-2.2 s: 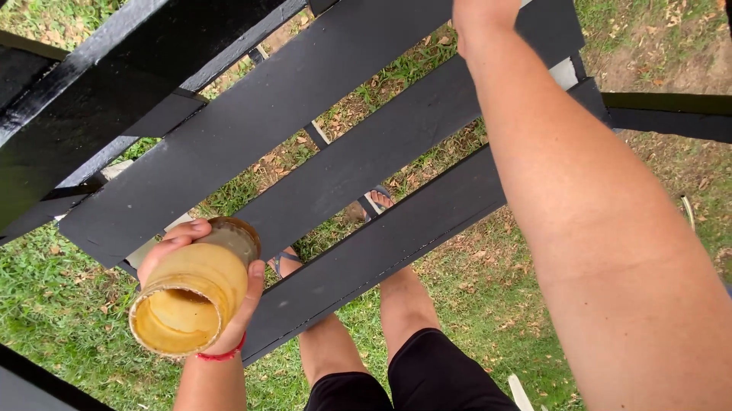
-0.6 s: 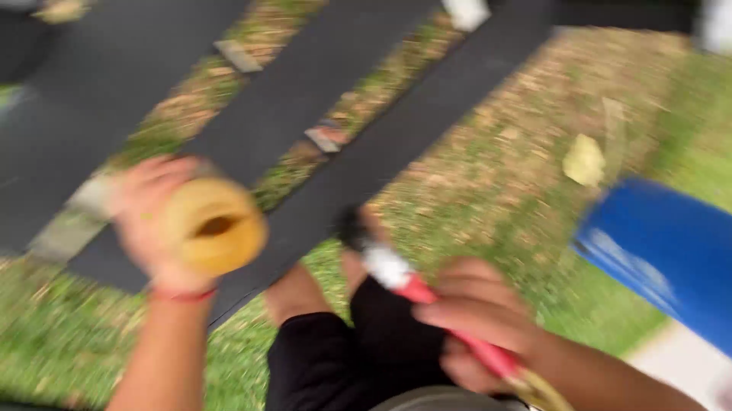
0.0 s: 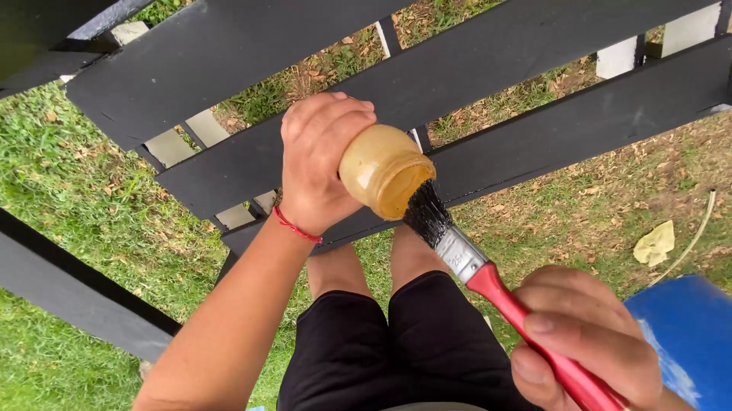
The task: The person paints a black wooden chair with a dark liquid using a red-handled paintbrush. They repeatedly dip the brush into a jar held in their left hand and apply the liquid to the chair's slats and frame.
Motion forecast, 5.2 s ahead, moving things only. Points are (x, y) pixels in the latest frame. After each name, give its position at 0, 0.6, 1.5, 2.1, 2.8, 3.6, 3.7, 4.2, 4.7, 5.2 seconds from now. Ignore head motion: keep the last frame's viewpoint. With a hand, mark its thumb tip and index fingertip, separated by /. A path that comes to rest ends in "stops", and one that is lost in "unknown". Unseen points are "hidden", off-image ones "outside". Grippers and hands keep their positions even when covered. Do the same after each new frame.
glass jar with amber coating: (372, 163) (388, 177) (399, 170) (383, 138) (362, 156) (372, 159) (372, 158) (369, 164) (349, 168) (340, 171)
red-handled paintbrush: (503, 299) (461, 253) (528, 198) (613, 51) outside outside outside outside outside outside
left hand: (396, 158)/(372, 119) (389, 152)/(387, 130) (406, 157)/(394, 125) (403, 142)/(384, 91) (386, 167)/(365, 110) (399, 174)/(376, 113) (401, 174)/(376, 111) (398, 171)/(373, 112) (391, 168)/(357, 115) (387, 171)/(348, 118)
right hand: (524, 352)/(546, 326) (452, 281)/(470, 258) (570, 167)/(565, 200) (648, 62)/(628, 33) outside outside outside outside outside outside

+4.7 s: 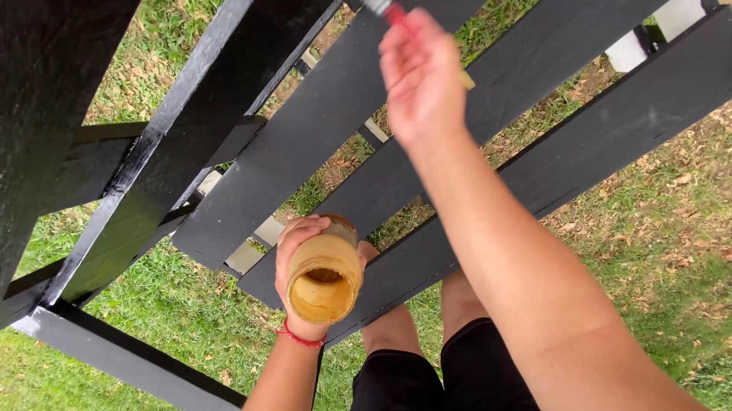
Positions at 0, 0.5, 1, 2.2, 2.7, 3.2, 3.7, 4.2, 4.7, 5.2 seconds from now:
glass jar with amber coating: (325, 271) (318, 276) (315, 278) (314, 278) (313, 280) (311, 283) (310, 285) (316, 284) (317, 286) (326, 279)
red-handled paintbrush: (403, 23) (389, 78) (363, 73) (330, 96) (355, 86) (303, 127) (362, 45) (357, 59) (294, 143) (345, 49)
left hand: (363, 258)/(320, 231) (360, 262)/(314, 236) (355, 266)/(308, 238) (353, 258)/(307, 236) (353, 271)/(307, 240) (351, 271)/(303, 242) (351, 273)/(302, 245) (356, 272)/(310, 243) (358, 274)/(310, 243) (370, 268)/(320, 236)
right hand: (420, 26)/(413, 16) (403, 83)/(393, 69) (375, 85)/(366, 65) (346, 101)/(329, 86) (369, 100)/(360, 79) (318, 132)/(303, 119) (370, 66)/(363, 58) (370, 71)/(364, 53) (310, 149)/(295, 136) (359, 59)/(352, 43)

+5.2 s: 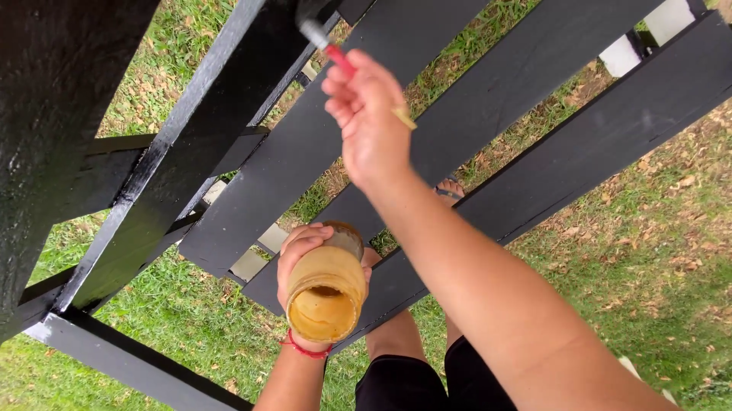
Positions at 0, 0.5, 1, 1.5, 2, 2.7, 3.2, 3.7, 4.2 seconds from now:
glass jar with amber coating: (326, 282) (323, 286) (324, 285) (320, 287) (321, 286) (317, 285) (317, 285) (314, 287) (311, 287)
red-handled paintbrush: (343, 63) (497, 23) (388, 64) (345, 95) (378, 81) (380, 82) (387, 48) (389, 74) (393, 63)
right hand: (356, 72)/(350, 57) outside (391, 80)/(394, 56) (345, 104)/(338, 85) (397, 95)/(388, 75) (399, 97)/(388, 75) (405, 64)/(392, 40) (404, 86)/(393, 66) (404, 76)/(397, 54)

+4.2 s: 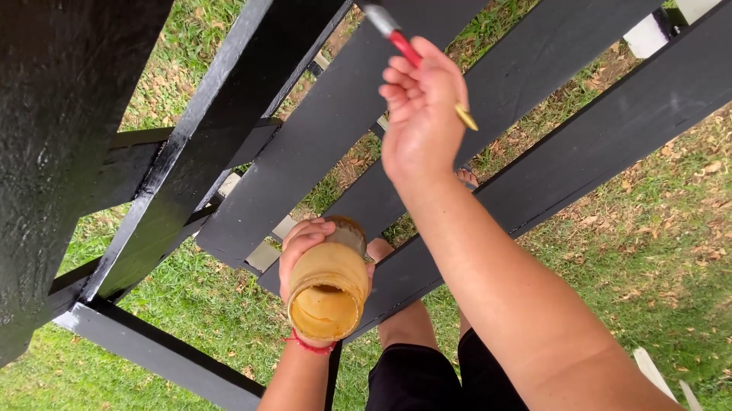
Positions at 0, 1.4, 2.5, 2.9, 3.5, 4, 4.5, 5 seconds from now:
glass jar with amber coating: (328, 280) (343, 273) (332, 285) (331, 288) (321, 294) (317, 287) (316, 291) (315, 294)
red-handled paintbrush: (408, 53) (451, 3) hidden hidden (368, 78) (316, 41) (383, 51) (346, 75)
left hand: (371, 268)/(322, 236) (386, 260)/(336, 229) (375, 268)/(324, 241) (370, 270)/(322, 246) (360, 276)/(314, 250) (356, 273)/(307, 246) (357, 279)/(306, 252) (355, 280)/(305, 252)
right hand: (420, 67)/(412, 43) (475, 16)/outside unknown

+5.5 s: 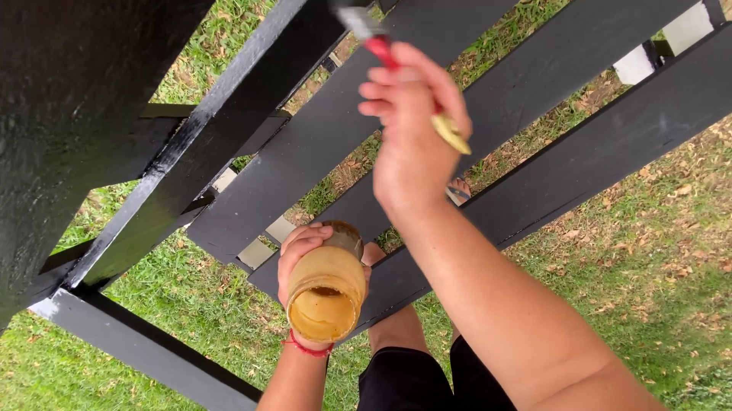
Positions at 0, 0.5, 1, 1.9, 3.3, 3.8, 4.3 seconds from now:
glass jar with amber coating: (326, 282) (324, 281) (328, 281) (329, 281) (349, 279) (357, 272) (360, 272)
red-handled paintbrush: (391, 60) (370, 50) (344, 61) hidden (402, 70) (439, 29) outside
left hand: (368, 272)/(319, 241) (367, 270)/(317, 239) (370, 270)/(321, 240) (371, 269)/(324, 239) (395, 268)/(345, 235) (403, 263)/(354, 227) (407, 262)/(357, 225)
right hand: (397, 78)/(394, 51) (396, 69)/(383, 42) (371, 74)/(357, 49) outside (419, 66)/(406, 59) unknown

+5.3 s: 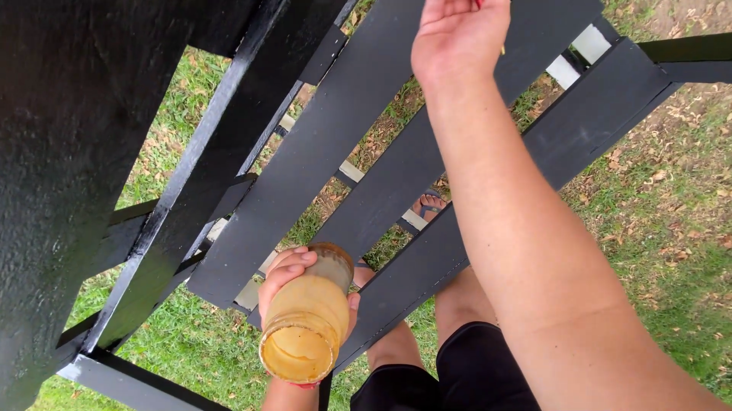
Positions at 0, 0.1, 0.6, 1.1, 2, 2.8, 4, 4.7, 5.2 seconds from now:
glass jar with amber coating: (307, 313) (306, 315) (292, 326) (285, 344) (274, 362) (266, 371) (267, 365) (271, 365) (267, 372)
red-handled paintbrush: (415, 22) (419, 19) (327, 85) (313, 116) (365, 73) (397, 70) (356, 91) (361, 89) hidden
left hand: (356, 298)/(300, 268) (356, 299)/(301, 268) (341, 309)/(287, 279) (334, 323)/(278, 296) (324, 340)/(265, 314) (315, 349)/(255, 324) (317, 342)/(257, 317) (319, 343)/(261, 319) (316, 349)/(258, 325)

